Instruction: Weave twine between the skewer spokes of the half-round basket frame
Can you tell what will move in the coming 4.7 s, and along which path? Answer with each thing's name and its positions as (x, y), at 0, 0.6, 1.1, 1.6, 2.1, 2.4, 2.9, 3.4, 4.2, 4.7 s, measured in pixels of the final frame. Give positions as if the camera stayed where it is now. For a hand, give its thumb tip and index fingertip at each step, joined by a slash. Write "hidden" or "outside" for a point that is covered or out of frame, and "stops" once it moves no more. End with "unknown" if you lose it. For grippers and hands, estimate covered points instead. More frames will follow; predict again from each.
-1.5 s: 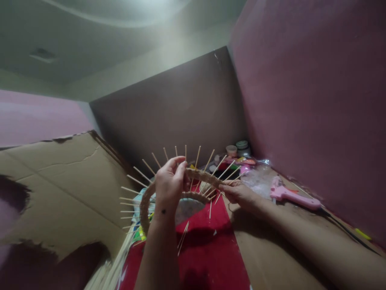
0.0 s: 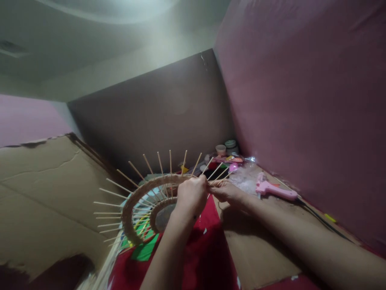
half-round skewer basket frame: (162, 201) (166, 195) (168, 195) (167, 196) (164, 197) (163, 197) (163, 199) (160, 198) (157, 197) (156, 199)
jute twine strand: (214, 191) (217, 194) (219, 195) (219, 194) (218, 195) (218, 193) (219, 183) (220, 176) (211, 192) (205, 196)
left hand: (204, 185)/(203, 185) (209, 185)/(205, 181) (207, 184)/(204, 180) (196, 178)/(200, 175) (199, 179)/(200, 183) (197, 181)/(196, 189) (197, 183)/(196, 191) (197, 181)/(194, 187) (191, 178)/(191, 183) (192, 178)/(191, 181)
right hand: (206, 190)/(205, 194) (213, 185)/(210, 183) (210, 187)/(207, 184) (210, 186)/(209, 184) (210, 192)/(207, 187) (212, 194)/(207, 187) (224, 181)/(221, 181) (229, 171)/(231, 172) (216, 195)/(213, 195) (204, 191)/(197, 187)

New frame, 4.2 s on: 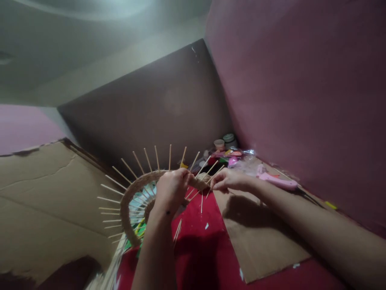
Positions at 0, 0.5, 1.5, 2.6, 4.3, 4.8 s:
half-round skewer basket frame: (156, 196) (155, 198) (172, 201) (146, 204) (151, 198) (160, 195)
jute twine strand: (210, 187) (204, 192) (214, 192) (213, 164) hidden hidden
left hand: (190, 175)/(190, 180) (190, 175)/(190, 178) (208, 186)/(216, 190) (185, 183)/(189, 180) (182, 189)/(184, 185) (178, 190)/(181, 184)
right hand: (215, 190)/(213, 190) (203, 187)/(196, 183) (211, 185)/(216, 193) (211, 148)/(210, 152) unknown

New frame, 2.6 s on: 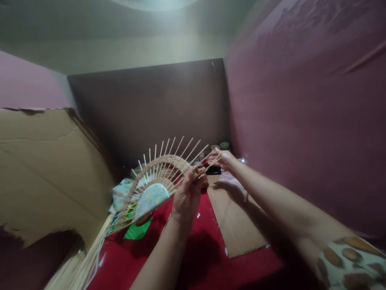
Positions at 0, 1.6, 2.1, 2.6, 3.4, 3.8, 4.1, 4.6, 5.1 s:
half-round skewer basket frame: (156, 181) (165, 176) (171, 175) (171, 174) (165, 187) (165, 192) (166, 192) (167, 192) (164, 192)
jute twine strand: (210, 164) hidden hidden hidden (213, 200) (214, 198) (220, 197) (232, 194) (224, 204)
left hand: (192, 171)/(197, 168) (190, 174)/(193, 171) (185, 175)/(190, 170) (187, 174)/(191, 170) (206, 182)/(209, 180) (210, 187)/(213, 187) (211, 189)/(213, 190) (211, 189)/(212, 191) (209, 187)/(212, 186)

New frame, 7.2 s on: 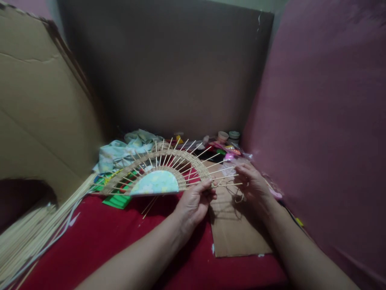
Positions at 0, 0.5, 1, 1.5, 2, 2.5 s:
jute twine strand: (234, 188) (231, 187) (223, 182) (216, 177) (217, 176) (221, 174)

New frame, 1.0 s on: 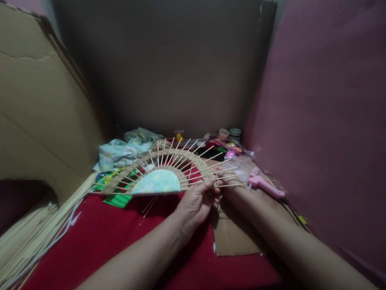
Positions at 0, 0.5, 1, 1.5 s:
jute twine strand: (224, 180) (217, 175) (217, 174) (222, 172)

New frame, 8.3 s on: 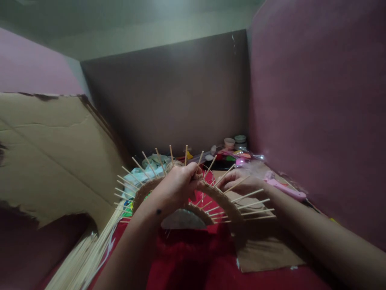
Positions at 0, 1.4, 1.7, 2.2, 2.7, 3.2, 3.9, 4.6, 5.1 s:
half-round skewer basket frame: (188, 200) (189, 203) (188, 203) (191, 204) (189, 204) (189, 209) (185, 209) (185, 209) (188, 216)
jute twine strand: (206, 177) (225, 173) (221, 182) (214, 185) (207, 182) (206, 183) (208, 175) (208, 174) (196, 186)
left hand: (200, 184)/(202, 183) (209, 182)/(210, 181) (209, 184)/(213, 172) (211, 187)/(212, 193) (203, 186)/(210, 174) (200, 191)/(206, 175) (200, 192)/(199, 170) (199, 192)/(199, 172) (185, 186)/(184, 171)

